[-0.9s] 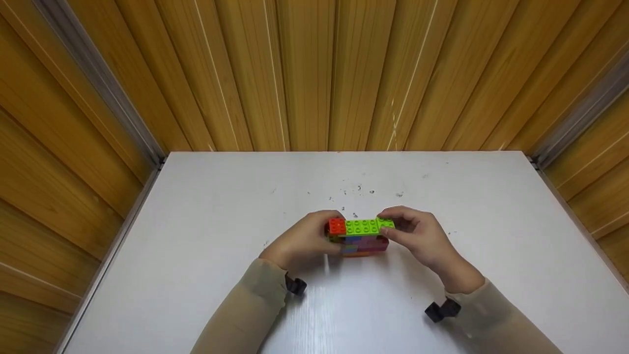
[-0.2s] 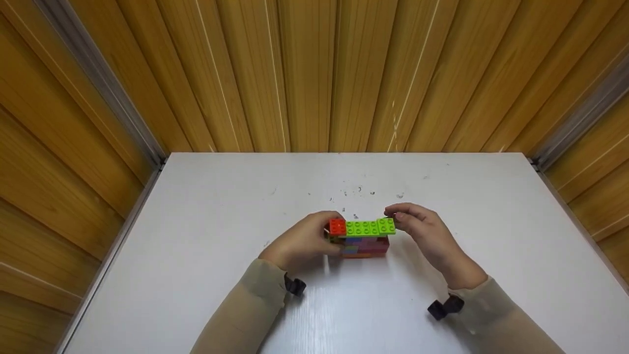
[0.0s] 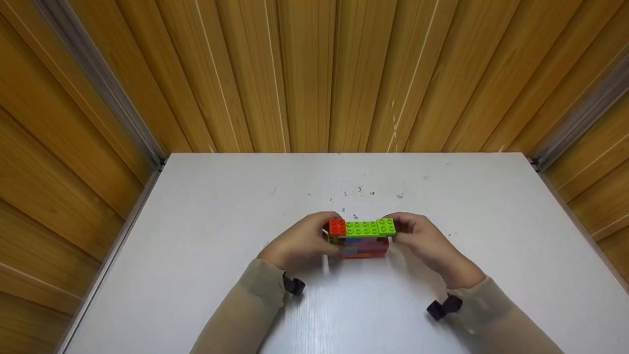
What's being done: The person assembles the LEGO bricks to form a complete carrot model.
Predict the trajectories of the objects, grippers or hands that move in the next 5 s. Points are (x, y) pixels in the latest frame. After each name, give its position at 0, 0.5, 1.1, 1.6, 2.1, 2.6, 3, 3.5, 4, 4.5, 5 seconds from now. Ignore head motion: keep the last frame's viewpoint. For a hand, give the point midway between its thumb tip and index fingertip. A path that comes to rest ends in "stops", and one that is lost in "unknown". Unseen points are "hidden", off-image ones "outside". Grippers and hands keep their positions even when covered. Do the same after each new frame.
multicolored LEGO carrot model: (362, 239) (361, 240) (359, 234) (358, 228) (360, 218) stops
left hand: (348, 245) (342, 247) (342, 238) (341, 234) (340, 220) (342, 216) (341, 217) (341, 217) (343, 220) stops
right hand: (389, 232) (388, 245) (388, 239) (388, 231) (390, 222) stops

